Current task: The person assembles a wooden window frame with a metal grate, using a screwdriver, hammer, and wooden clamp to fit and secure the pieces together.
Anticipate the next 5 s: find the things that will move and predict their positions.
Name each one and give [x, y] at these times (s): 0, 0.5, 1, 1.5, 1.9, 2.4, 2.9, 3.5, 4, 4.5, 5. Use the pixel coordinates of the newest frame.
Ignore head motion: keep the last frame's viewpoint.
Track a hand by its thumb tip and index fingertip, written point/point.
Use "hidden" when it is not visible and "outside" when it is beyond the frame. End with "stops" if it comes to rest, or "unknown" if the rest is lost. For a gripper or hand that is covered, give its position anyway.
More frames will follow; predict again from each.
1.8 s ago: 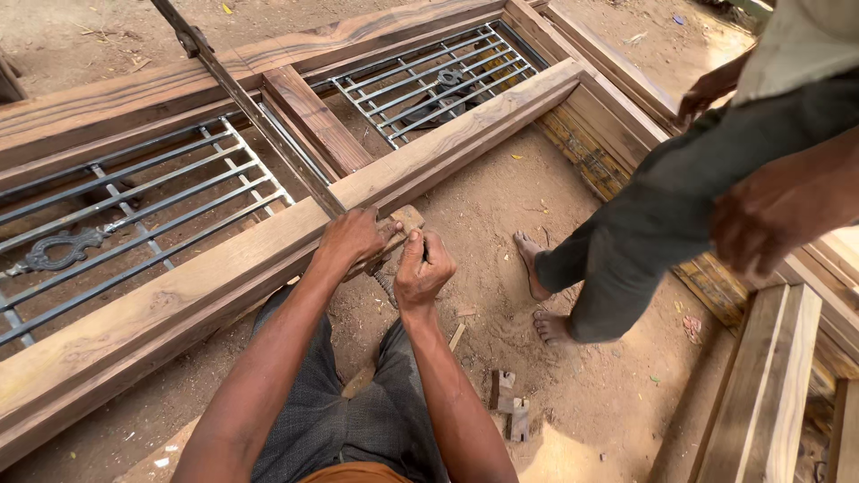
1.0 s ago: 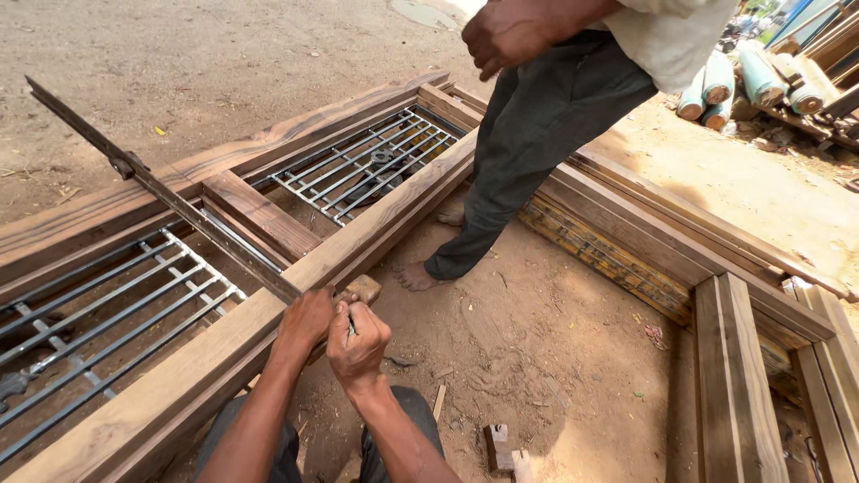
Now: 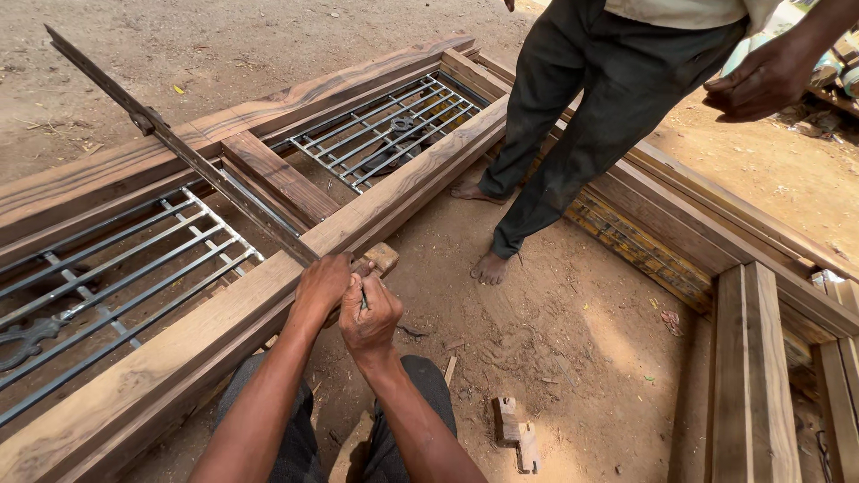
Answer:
green-handled screwdriver: [362, 301] [356, 309] [372, 306] [386, 307] [358, 312] [333, 317] [333, 300] [355, 304] [371, 322] [392, 318] [392, 319]
long metal bar clamp with wooden block: [285, 239] [292, 238] [299, 243] [303, 241] [288, 240] [279, 250] [290, 251] [307, 269] [308, 281] [299, 285] [297, 292]
left hand: [362, 263]/[348, 262] [377, 264]/[352, 270] [376, 263]/[354, 275] [377, 262]/[355, 263] [368, 265]/[346, 271] [372, 273]/[348, 273] [379, 278]/[357, 267] [404, 277]/[402, 277] [406, 271]/[400, 283] [391, 295]/[388, 299] [394, 293]/[393, 297]
right hand: [354, 278]/[357, 290] [348, 282]/[352, 299] [351, 285]/[355, 302] [348, 283]/[353, 302] [338, 286]/[342, 300] [340, 291]/[342, 311] [407, 252]/[399, 278] [437, 254]/[417, 267] [430, 252]/[420, 262] [444, 247]/[433, 257] [449, 251]/[438, 263]

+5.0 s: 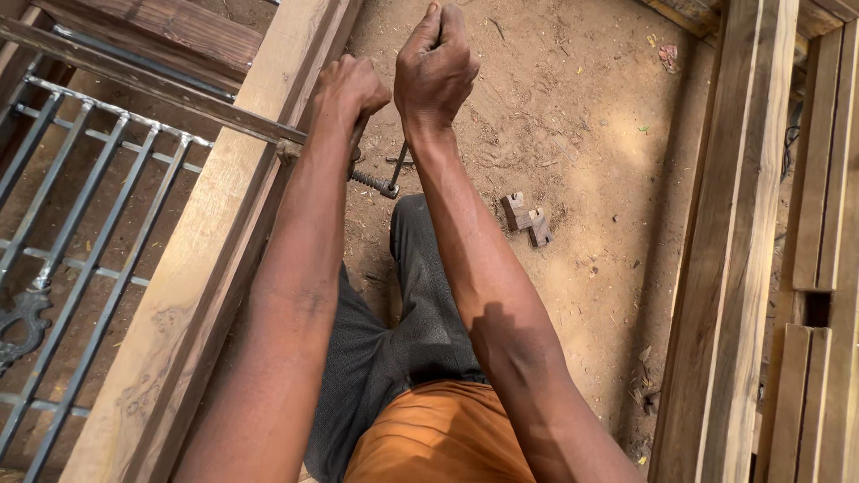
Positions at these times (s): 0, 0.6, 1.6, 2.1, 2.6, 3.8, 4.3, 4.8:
green-handled screwdriver: [407, 141] [416, 143] [437, 99] [409, 144] stops
long metal bar clamp with wooden block: [244, 121] [254, 127] [309, 150] [307, 140] [305, 131] [286, 132] [277, 142] hidden
left hand: [364, 93]/[364, 98] [394, 96]/[367, 101] [361, 79]/[355, 89] unknown
right hand: [439, 9]/[424, 34] [426, 18]/[416, 43] [435, 76]/[449, 42] [687, 301]/[739, 312] [617, 255]/[630, 248] [441, 245]/[444, 230] [432, 239]/[439, 219] [694, 266]/[718, 270]

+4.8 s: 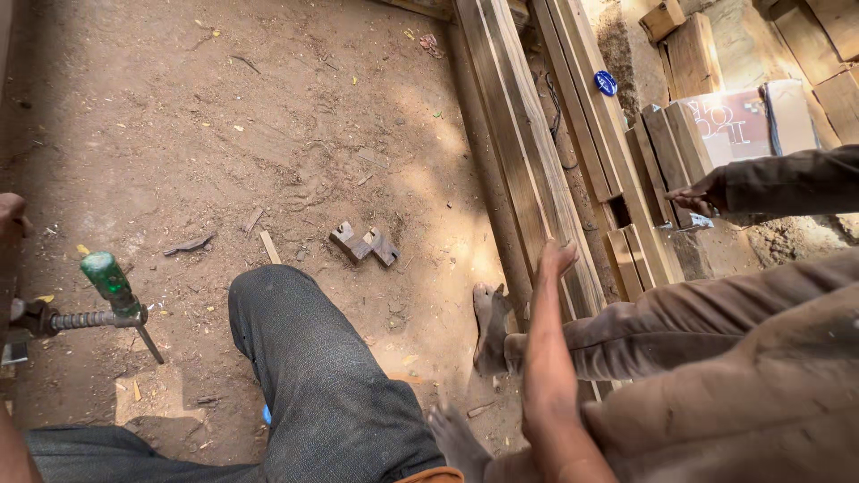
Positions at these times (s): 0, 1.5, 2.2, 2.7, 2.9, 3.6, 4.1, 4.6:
long metal bar clamp with wooden block: hidden [39, 316] [45, 318] [46, 315] [47, 315] outside outside outside
right hand: [550, 238]/[569, 233] [305, 317]/[295, 318] [295, 319]/[292, 319] [302, 316]/[295, 314] [304, 317]/[293, 312] [292, 333]/[291, 273] [299, 309]/[264, 308] [241, 368]/[231, 346]

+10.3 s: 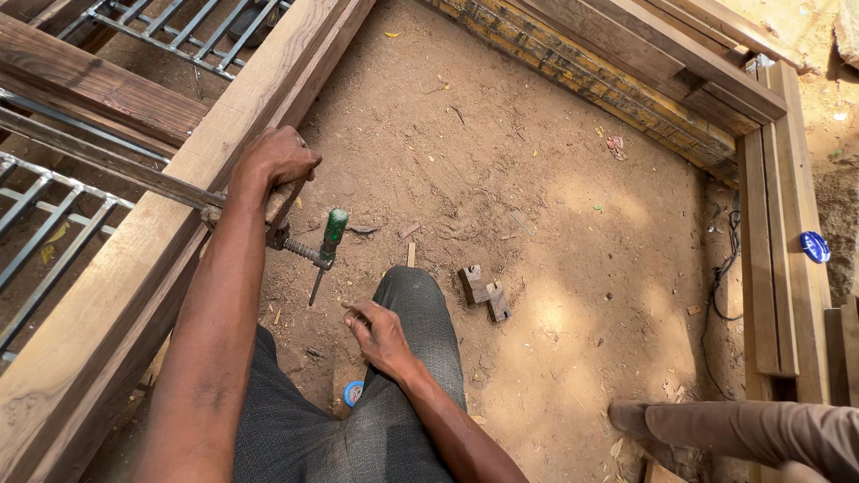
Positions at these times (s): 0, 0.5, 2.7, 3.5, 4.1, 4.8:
green-handled screwdriver: [329, 246] [331, 245] hidden [348, 243] [341, 246] [344, 252]
long metal bar clamp with wooden block: [164, 185] [167, 186] [216, 217] [203, 192] [177, 187] [181, 197]
left hand: [312, 164]/[299, 172] [312, 164]/[298, 175] [331, 183]/[324, 181] [318, 168]/[316, 170] [312, 215]/[302, 156] [316, 214]/[293, 165]
right hand: [346, 321]/[343, 310] [314, 224]/[340, 185] unknown

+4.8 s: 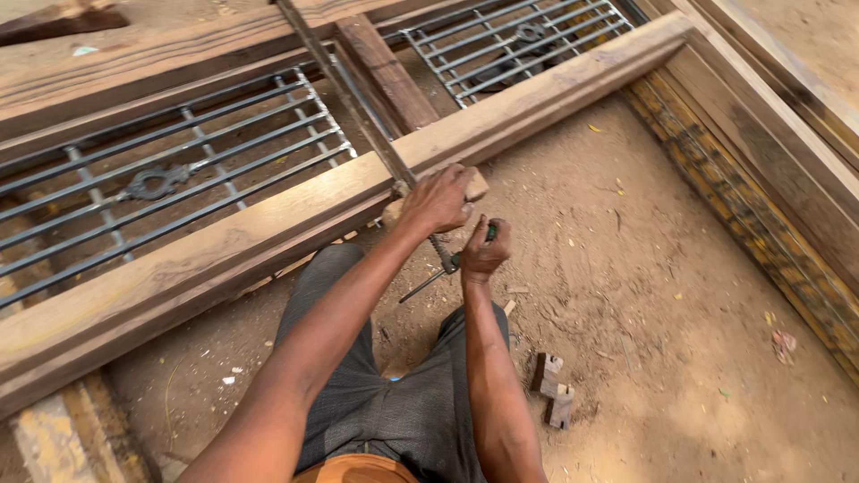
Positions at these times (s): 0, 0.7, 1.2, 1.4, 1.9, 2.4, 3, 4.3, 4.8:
green-handled screwdriver: [459, 259] [461, 266] [462, 271] [463, 272] [465, 264] [458, 257] [457, 254] [476, 262] [454, 226]
left hand: [463, 213]/[471, 169] [107, 397]/[81, 386] [96, 300]/[80, 288] [91, 255]/[74, 252] [115, 244]/[115, 277] [117, 243]/[118, 271] [115, 247]/[112, 266] unknown

